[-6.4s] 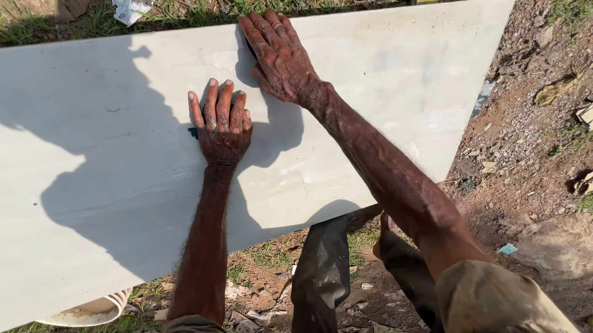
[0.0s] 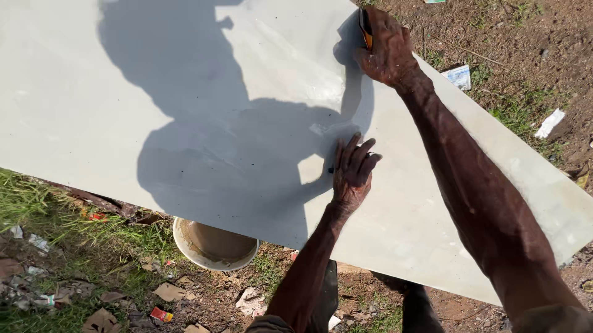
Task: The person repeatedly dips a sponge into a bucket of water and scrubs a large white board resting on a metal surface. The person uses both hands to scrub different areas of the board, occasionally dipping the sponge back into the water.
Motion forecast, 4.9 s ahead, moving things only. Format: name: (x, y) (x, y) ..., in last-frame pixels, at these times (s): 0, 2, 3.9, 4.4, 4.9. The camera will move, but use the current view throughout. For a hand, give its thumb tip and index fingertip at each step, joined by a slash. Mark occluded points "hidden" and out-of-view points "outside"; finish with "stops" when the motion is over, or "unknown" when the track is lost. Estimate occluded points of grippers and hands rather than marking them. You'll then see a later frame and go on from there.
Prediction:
small teal sponge: (331, 170) (180, 85) (490, 195) (485, 195) (507, 202)
left hand: (366, 155)/(372, 149) (223, 42)/(213, 20) (496, 199)/(510, 198) (493, 199)/(507, 199) (517, 205)/(532, 204)
right hand: (364, 63)/(388, 9) outside unknown

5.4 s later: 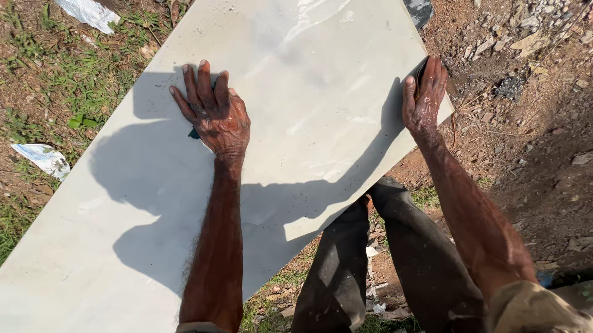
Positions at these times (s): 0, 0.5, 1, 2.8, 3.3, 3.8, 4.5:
black and orange sanding pad: (421, 72) (423, 86) (412, 74) hidden hidden hidden (413, 79)
right hand: (404, 65)/(430, 41) (413, 90)/(429, 67) (406, 91)/(425, 63) unknown

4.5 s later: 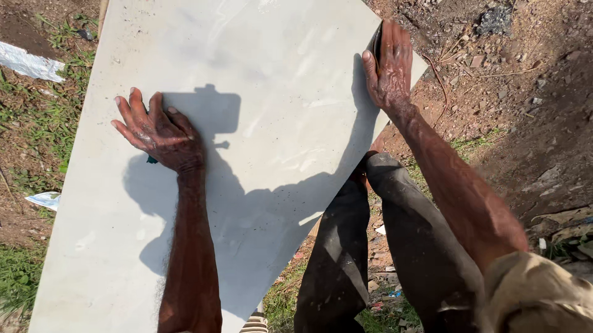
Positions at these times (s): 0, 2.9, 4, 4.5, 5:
black and orange sanding pad: (377, 43) outside hidden (408, 72) (401, 69)
left hand: (161, 94)/(152, 79) (178, 98)/(163, 82) (175, 99)/(163, 85) (161, 92)/(150, 73) (161, 96)/(152, 82)
right hand: (369, 51)/(393, 17) outside unknown

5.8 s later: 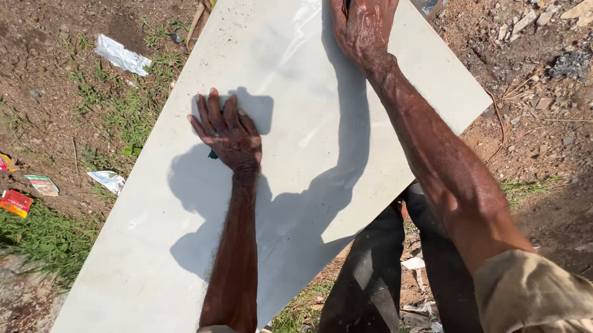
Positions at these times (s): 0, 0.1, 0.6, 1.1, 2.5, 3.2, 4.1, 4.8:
small teal sponge: (213, 154) (215, 153) (214, 151) (344, 181) outside (254, 314) hidden hidden
black and orange sanding pad: (456, 91) (456, 89) (453, 80) (475, 166) outside hidden hidden outside
left hand: (237, 106)/(231, 92) (240, 106)/(234, 93) (235, 101)/(233, 88) (355, 180)/(351, 168) outside (243, 318)/(246, 308) outside outside

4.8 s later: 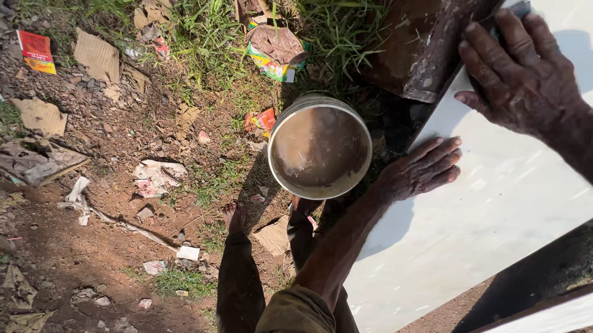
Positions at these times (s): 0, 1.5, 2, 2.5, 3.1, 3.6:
small teal sponge: hidden hidden hidden (356, 212) (334, 223) (311, 228)
black and orange sanding pad: (505, 23) hidden hidden (435, 129) (362, 212) hidden
left hand: (450, 176)/(454, 165) (450, 176)/(454, 162) (447, 174)/(455, 163) (358, 218)/(364, 202) (335, 228)/(338, 212) (312, 234)/(313, 218)
right hand: (470, 72)/(486, 19) (489, 31)/(510, 4) (450, 111)/(462, 71) (408, 178)/(395, 154) (376, 235)/(361, 215) (351, 271)/(337, 248)

